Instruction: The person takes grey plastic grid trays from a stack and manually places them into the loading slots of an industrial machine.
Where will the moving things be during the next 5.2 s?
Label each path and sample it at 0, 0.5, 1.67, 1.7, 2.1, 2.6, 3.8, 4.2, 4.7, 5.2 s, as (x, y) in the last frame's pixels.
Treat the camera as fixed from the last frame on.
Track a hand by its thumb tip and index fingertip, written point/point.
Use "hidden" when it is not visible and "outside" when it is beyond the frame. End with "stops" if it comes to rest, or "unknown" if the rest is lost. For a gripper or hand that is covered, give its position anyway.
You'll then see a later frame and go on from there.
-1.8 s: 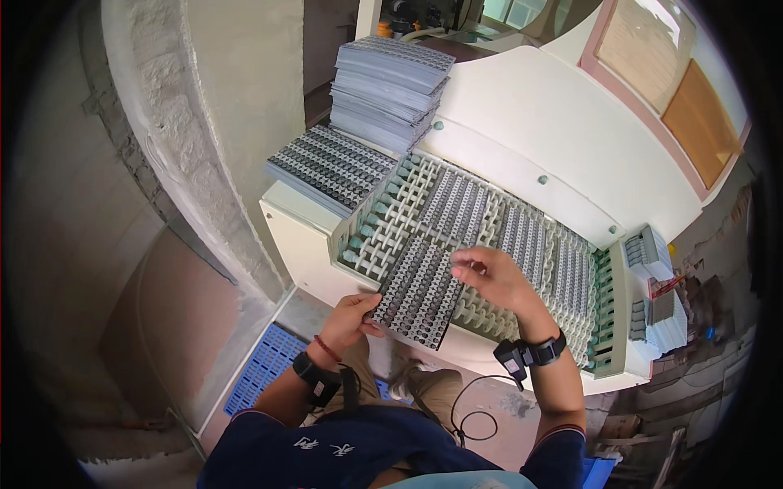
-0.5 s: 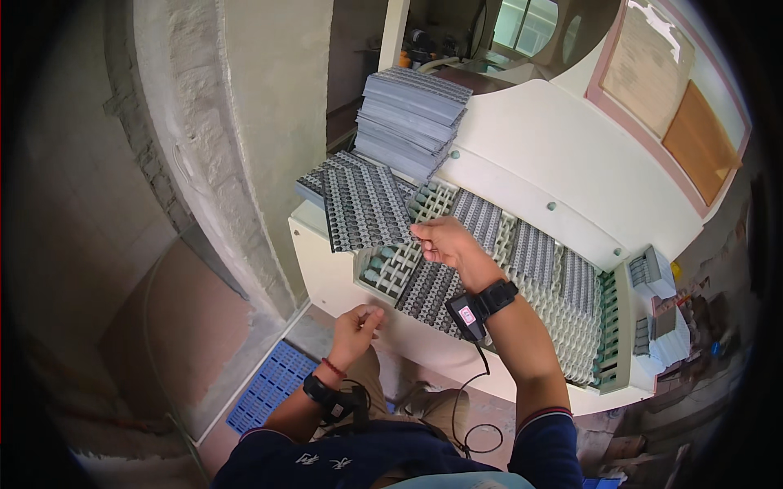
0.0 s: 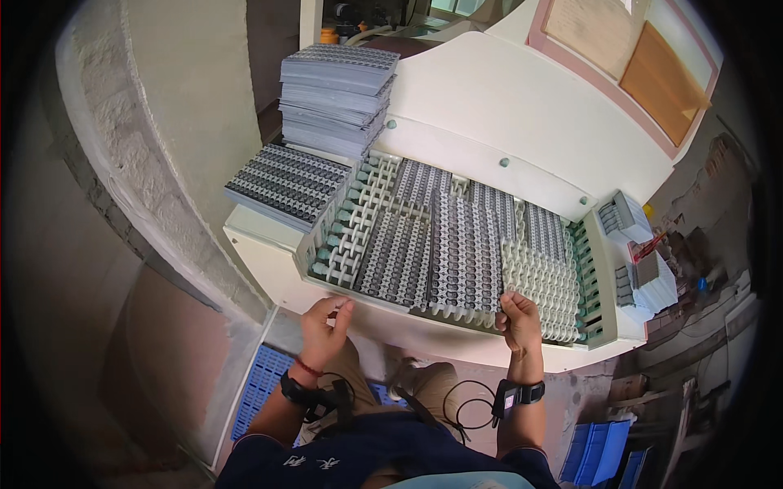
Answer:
grey grid tray: (395, 257) (403, 248) (444, 183) stops
grey grid tray: (462, 254) (474, 269) (489, 253) (487, 253) (508, 205) stops
grey grid tray: (467, 254) (519, 287) (568, 273) (567, 272) (568, 230) stops
grey grid tray: hidden hidden hidden hidden hidden hidden (290, 184) (431, 268) (429, 304) (431, 298)
grey grid tray: hidden hidden hidden hidden hidden hidden (280, 184) (406, 267) (414, 306) (422, 300)
grey grid tray: hidden hidden hidden hidden hidden hidden (267, 182) (394, 266) (422, 305) (431, 298)
grey grid tray: (288, 181) (288, 181) (288, 181) (288, 181) (288, 181) (289, 180) (277, 183) (401, 266) (413, 306) (424, 300)
left hand: (350, 305)/(347, 300) (394, 304)/(387, 277) (485, 322)/(486, 285) (483, 321)/(485, 283) (387, 245)/(372, 214) (298, 222)/(289, 208) (252, 225)/(258, 225) (347, 304)/(359, 299) (368, 336)/(379, 333) (382, 327)/(389, 326)
right hand: (504, 295)/(500, 299) (543, 316)/(540, 318) (530, 312)/(543, 299) (528, 312)/(541, 299) (534, 340)/(541, 331) (531, 339)/(535, 335) (526, 348)/(530, 345) (485, 348)/(484, 342) (446, 346)/(445, 344) (455, 336)/(453, 338)

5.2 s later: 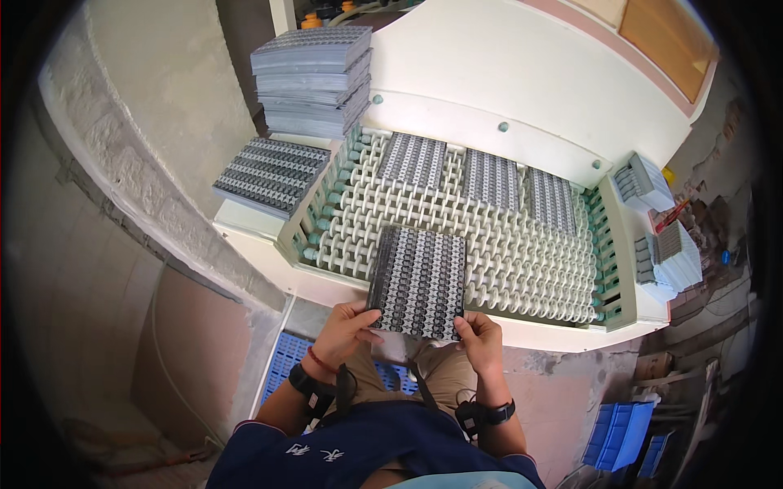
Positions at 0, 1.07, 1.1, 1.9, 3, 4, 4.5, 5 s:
grey grid tray: (415, 281) (395, 225) (395, 225) (409, 154) stops
grey grid tray: (418, 281) (494, 246) (494, 246) (483, 230) (490, 169) stops
grey grid tray: (418, 281) (574, 268) (574, 268) (557, 194) stops
grey grid tray: (421, 281) (574, 268) (574, 268) (587, 299) (569, 291) (565, 293) (560, 289) (509, 280)
grey grid tray: hidden hidden hidden hidden (264, 177) (263, 180) (243, 189) (420, 273)
grey grid tray: (273, 172) (273, 172) (273, 172) (273, 172) (262, 177) (264, 180) (244, 189) (436, 273)
left hand: (376, 311)/(386, 310) (384, 273)/(376, 245) (386, 271)/(378, 243) (460, 298)/(467, 268) (253, 212)/(224, 194) (247, 215)/(246, 223) (214, 237)/(218, 234) (377, 311)/(377, 306)
right hand: (457, 319)/(457, 321) (598, 296)/(597, 297) (600, 297)/(600, 297) (600, 343)/(594, 344) (592, 334)/(588, 330) (585, 337)/(579, 334) (583, 333)/(578, 331) (537, 321)/(529, 320)

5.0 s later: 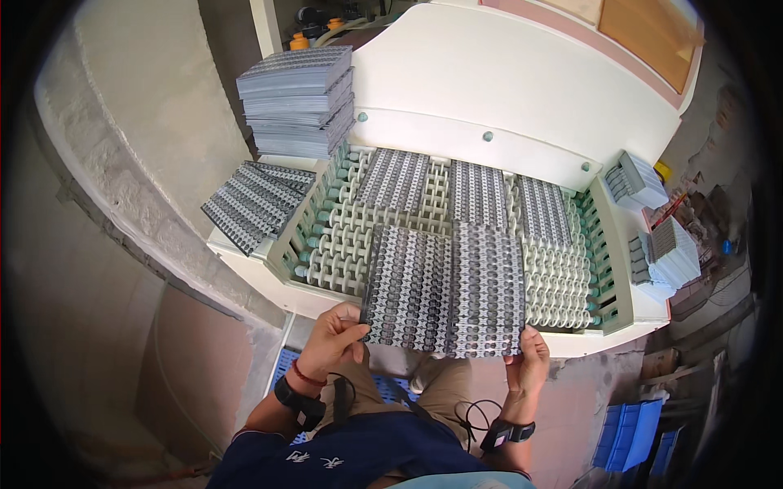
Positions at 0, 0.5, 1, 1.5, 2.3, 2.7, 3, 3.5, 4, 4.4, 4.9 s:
grey grid tray: (487, 291) (417, 295) (500, 275) (553, 270) (503, 266) stops
grey grid tray: (405, 287) (414, 294) (374, 253) (384, 240) (372, 179) stops
grey grid tray: (409, 287) (416, 294) (448, 196) stops
grey grid tray: (251, 207) (251, 207) (251, 207) (251, 207) (248, 208) (251, 206) (325, 218) (463, 289) (467, 293) (463, 291) (485, 289)
grey grid tray: hidden hidden hidden hidden hidden hidden hidden hidden (253, 198) (255, 198) (294, 218)
grey grid tray: hidden hidden hidden hidden hidden hidden (212, 210) (212, 210) (235, 203) (242, 202) (282, 220)
left hand: (365, 325)/(365, 321) (376, 331)/(373, 327) (336, 278)/(323, 267) (374, 294)/(371, 260) (235, 254)/(246, 254) (249, 244)/(256, 249) (304, 279)/(308, 287) (326, 256)/(317, 245) (244, 235)/(235, 221) (238, 230)/(241, 232) (264, 277)/(260, 264)
right hand: (529, 330)/(520, 329) (466, 334)/(464, 331) (541, 300)/(539, 298) (547, 306)/(555, 296) (475, 310)/(485, 297) (484, 324)/(491, 316) (474, 328)/(476, 322) (496, 326)/(491, 334) (499, 329)/(496, 337) (497, 327)/(493, 336) (516, 332)/(508, 340)

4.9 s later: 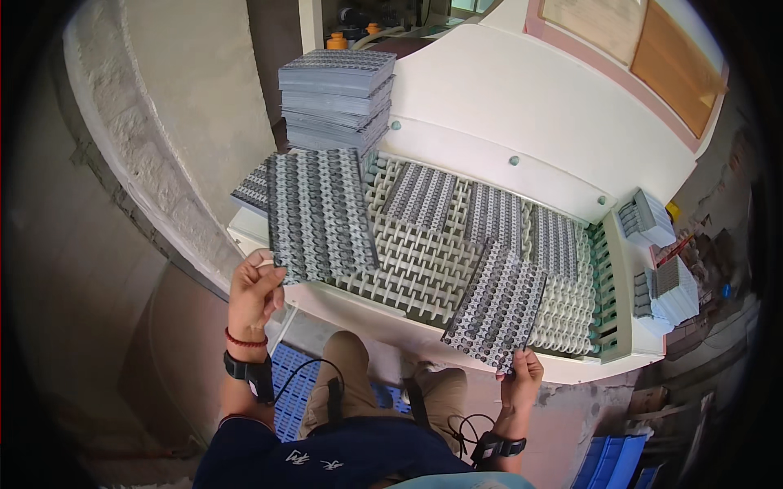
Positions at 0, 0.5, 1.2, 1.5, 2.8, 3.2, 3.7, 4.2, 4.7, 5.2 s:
grey grid tray: (495, 306) (442, 314) (446, 293) (440, 294) (436, 287) (439, 286) (494, 286) (490, 291) (398, 287) (410, 275)
grey grid tray: (321, 215) (437, 312) (431, 288) (434, 290) (432, 283) (433, 282) (403, 257) (389, 228) stops
grey grid tray: (321, 215) (440, 313) (438, 293) (435, 294) (433, 286) (436, 286) (467, 279) (463, 282) (488, 283) (479, 266)
left hand: (282, 270)/(279, 257) (388, 345)/(390, 335) (381, 319)/(384, 306) (386, 321)/(388, 308) (380, 309)/(384, 294) (382, 303)/(384, 291) (357, 273)/(360, 266) (413, 304)/(422, 301) (354, 303)/(365, 294) (357, 306)/(370, 294)
right hand: (520, 349)/(512, 357) (473, 360)/(467, 361) (474, 334)/(470, 338) (467, 338)/(462, 339) (453, 347)/(454, 334) (453, 349)/(455, 336) (503, 336)/(511, 329) (501, 344)/(507, 333) (510, 322)/(508, 313) (475, 335)/(478, 322)

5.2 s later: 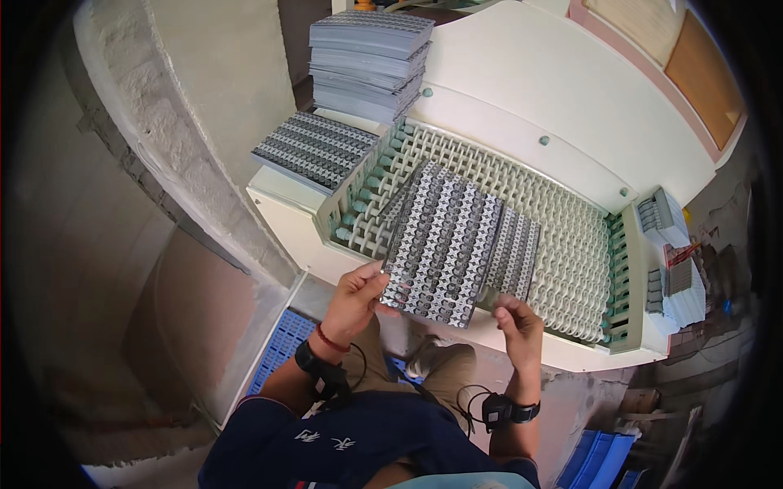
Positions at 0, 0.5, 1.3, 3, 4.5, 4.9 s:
grey grid tray: (442, 244) (561, 263) (696, 286) stops
grey grid tray: (316, 148) (316, 148) (316, 148) (308, 151) (443, 248) (499, 246)
left hand: (383, 275)/(396, 263) (398, 282)/(413, 276) (332, 240)/(323, 220) (329, 192)/(319, 172) (400, 289)/(401, 290) (403, 277)/(404, 276)
right hand: (498, 311)/(500, 298) (568, 323)/(561, 329) (659, 336)/(652, 328) (479, 316)/(474, 321) (478, 308)/(475, 305) (542, 285)/(537, 285)

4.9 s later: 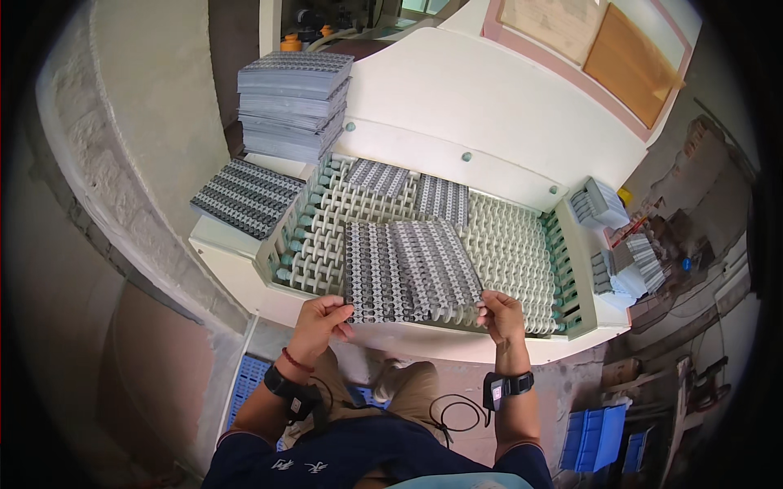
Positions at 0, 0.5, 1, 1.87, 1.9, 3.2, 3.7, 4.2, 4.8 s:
grey grid tray: (437, 264) (493, 213) (493, 213) (493, 213) (493, 213) (493, 213) (493, 213) (493, 213) hidden
grey grid tray: (380, 273) (364, 279) (365, 275) (359, 278) (357, 276) (366, 279) (356, 278) (344, 258) (344, 258)
grey grid tray: (248, 197) (248, 197) (248, 197) (248, 203) (248, 202) (469, 277) (448, 285) (389, 297) (346, 290)
grey grid tray: hidden hidden hidden (252, 201) (252, 200) (470, 276) (448, 285) (392, 297) (439, 274)
left hand: (348, 307)/(350, 306) (325, 300)/(328, 301) (328, 299)/(324, 284) (334, 295)/(331, 278) (335, 295)/(333, 278) (324, 299)/(332, 282) (308, 303)/(302, 281) (346, 304)/(370, 300) (322, 312)/(327, 299)
right hand: (486, 293)/(481, 295) (531, 255)/(528, 257) (428, 238)/(424, 243) (291, 229)/(310, 198) (291, 223)/(312, 197) (507, 316)/(504, 320) (488, 323)/(485, 328) (430, 334)/(424, 336) (471, 309)/(469, 318)

